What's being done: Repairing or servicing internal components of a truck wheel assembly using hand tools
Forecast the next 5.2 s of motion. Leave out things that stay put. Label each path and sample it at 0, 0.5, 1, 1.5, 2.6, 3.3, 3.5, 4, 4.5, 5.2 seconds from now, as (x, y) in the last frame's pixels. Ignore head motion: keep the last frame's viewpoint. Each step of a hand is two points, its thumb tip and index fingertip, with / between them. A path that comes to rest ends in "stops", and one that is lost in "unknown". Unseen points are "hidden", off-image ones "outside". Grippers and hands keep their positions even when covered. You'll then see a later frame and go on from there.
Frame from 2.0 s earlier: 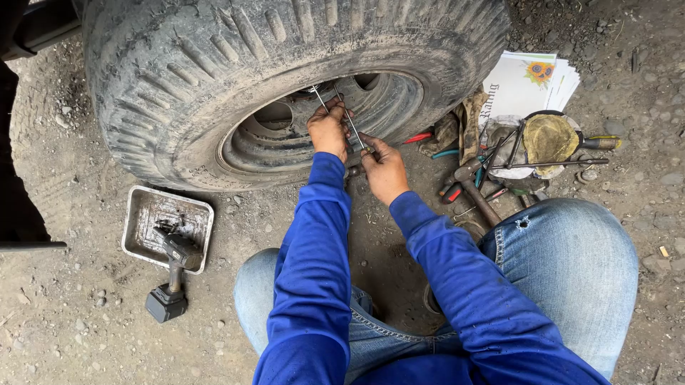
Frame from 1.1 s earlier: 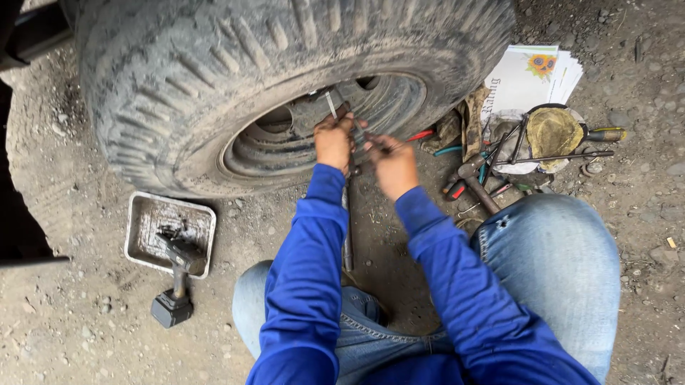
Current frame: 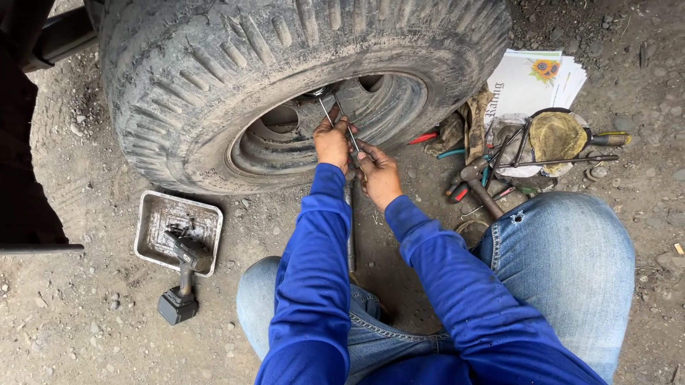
screwdriver with black and yellow handle: (355, 143) (360, 140) (377, 137) (352, 145) (351, 141) (352, 145) (353, 144) (349, 143) (360, 143) (356, 144)
right hand: (359, 153)/(354, 142) (363, 150)/(361, 143) (377, 143)/(376, 133) (355, 156)/(350, 144) (355, 152)/(352, 149) (357, 160)/(355, 152) (357, 159)/(355, 150) (351, 160)/(351, 148) (360, 155)/(359, 147) (356, 156)/(354, 151)

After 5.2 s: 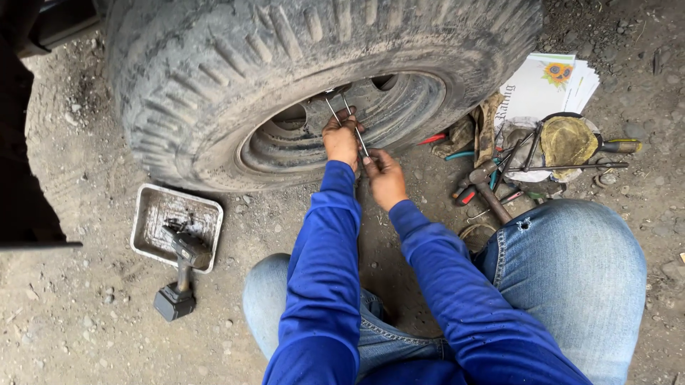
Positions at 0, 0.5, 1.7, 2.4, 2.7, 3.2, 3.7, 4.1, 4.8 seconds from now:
hook pick with dark handle: (340, 124) (333, 128) (333, 128) (326, 122) (325, 123) (323, 124) (327, 130) (329, 126) (319, 123)
screwdriver with black and yellow handle: (363, 145) (356, 149) (357, 138) (345, 148) (345, 147) (343, 148) (344, 150) (349, 149) (337, 145)
left hand: (352, 116)/(354, 110) (347, 121)/(348, 113) (348, 119)/(349, 113) (337, 115)/(334, 108) (338, 117)/(334, 109) (335, 116)/(332, 110) (335, 118)/(334, 113) (339, 116)/(338, 110) (328, 113)/(325, 108)
right hand: (363, 158)/(361, 153) (358, 158)/(352, 150) (362, 158)/(361, 142) (348, 163)/(344, 149) (346, 163)/(343, 148) (345, 163)/(342, 148) (348, 164)/(345, 150) (352, 155)/(348, 143) (341, 157)/(338, 144)

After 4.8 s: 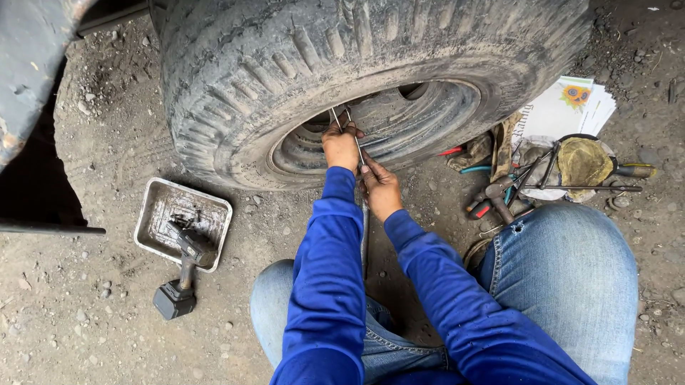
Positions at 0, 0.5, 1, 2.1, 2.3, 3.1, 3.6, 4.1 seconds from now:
hook pick with dark handle: (341, 132) (340, 131) (341, 137) (330, 123) (343, 135) (342, 134) (336, 127) (343, 122)
left hand: (352, 122)/(348, 117) (352, 123)/(356, 122) (348, 124)/(349, 126) (338, 113)/(341, 114) (345, 131)/(351, 135) (349, 130)/(347, 125) (349, 119)/(346, 110) (347, 111)/(348, 110)
right hand: (364, 167)/(361, 153) (361, 164)/(358, 151) (353, 169)/(349, 159) (356, 163)/(353, 149) (358, 161)/(355, 153) (349, 171)/(345, 162) (357, 161)/(354, 143) (358, 163)/(355, 154)

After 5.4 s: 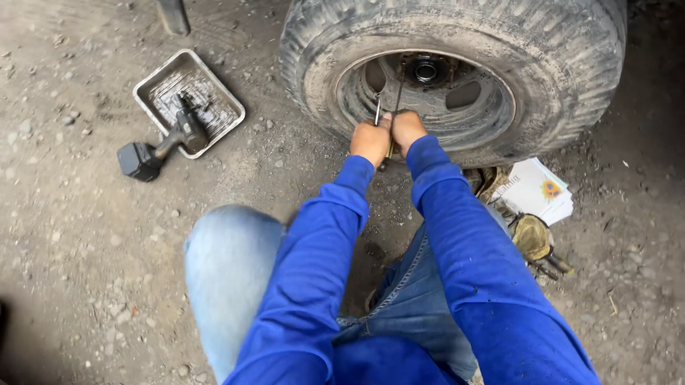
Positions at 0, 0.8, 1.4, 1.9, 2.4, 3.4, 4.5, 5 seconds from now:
hook pick with dark handle: (376, 124) (373, 150) (375, 145) (375, 146) (347, 134) (368, 141) (367, 113) (378, 133)
screwdriver with black and yellow handle: (396, 110) (384, 123) (388, 120) (389, 120) (373, 120) (382, 118) (391, 117) (384, 118)
left hand: (386, 116)/(380, 129) (380, 149)/(379, 146) (382, 142)/(384, 139) (381, 149)/(378, 140) (365, 135)/(364, 137) (373, 138)/(371, 136) (369, 119)/(368, 125) (380, 137)/(379, 133)
right hand: (387, 117)/(385, 121) (382, 120)/(391, 104) (388, 119)/(395, 100) (388, 113)/(395, 101) (374, 119)/(385, 107) (378, 119)/(391, 101) (383, 102)/(380, 104) (382, 106)/(380, 104)

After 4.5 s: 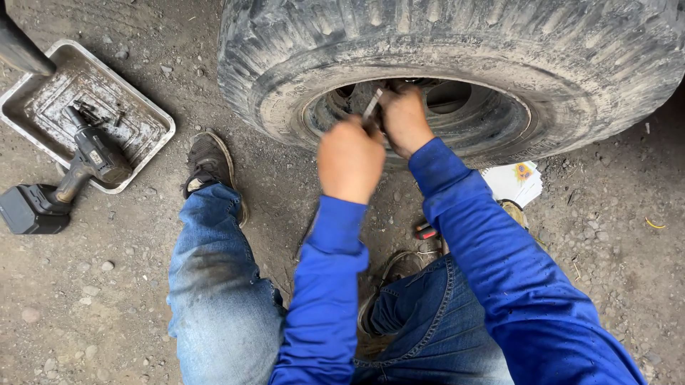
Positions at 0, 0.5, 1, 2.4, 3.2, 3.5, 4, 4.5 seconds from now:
hook pick with dark handle: (366, 118) (380, 144) (389, 154) (404, 156) (408, 160) (398, 159) (384, 128) (370, 126)
screwdriver with black and yellow handle: (385, 112) (384, 120) (388, 122) (400, 122) (403, 121) (401, 119) (387, 114) (386, 121)
left hand: (370, 127)/(366, 133) (384, 151)/(381, 142) (394, 155)/(388, 145) (407, 162)/(398, 135) (408, 163)/(400, 138) (402, 163)/(394, 145) (394, 138)/(382, 137) (380, 137)/(369, 130)
right hand: (375, 93)/(370, 94) (379, 103)/(375, 99) (380, 112)/(379, 88) (392, 100)/(394, 83) (394, 103)/(397, 81) (395, 96)/(394, 81) (386, 89)/(379, 87) (394, 101)/(370, 114)

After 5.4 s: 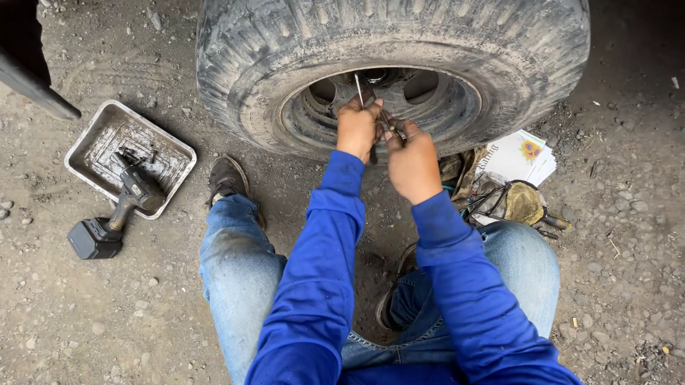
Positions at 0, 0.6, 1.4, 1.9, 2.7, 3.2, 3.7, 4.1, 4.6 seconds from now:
hook pick with dark handle: (363, 107) (373, 118) (373, 121) (384, 102) (381, 113) (388, 114) (386, 115) (402, 101) (393, 122)
screwdriver with black and yellow handle: (390, 123) (390, 118) (390, 123) (412, 106) (396, 124) (405, 113) (403, 118) (433, 97) (410, 123)
left hand: (379, 101)/(374, 96) (394, 109)/(393, 97) (390, 113)/(388, 98) (399, 84)/(401, 78) (402, 103)/(397, 90) (406, 104)/(400, 89) (404, 109)/(398, 91) (421, 85)/(419, 92) (409, 121)/(404, 105)
right hand: (388, 134)/(386, 124) (392, 146)/(396, 125) (392, 145)/(395, 127) (406, 109)/(400, 103) (401, 137)/(399, 113) (407, 135)/(407, 113) (403, 136)/(403, 116) (435, 99)/(430, 95) (412, 139)/(409, 128)

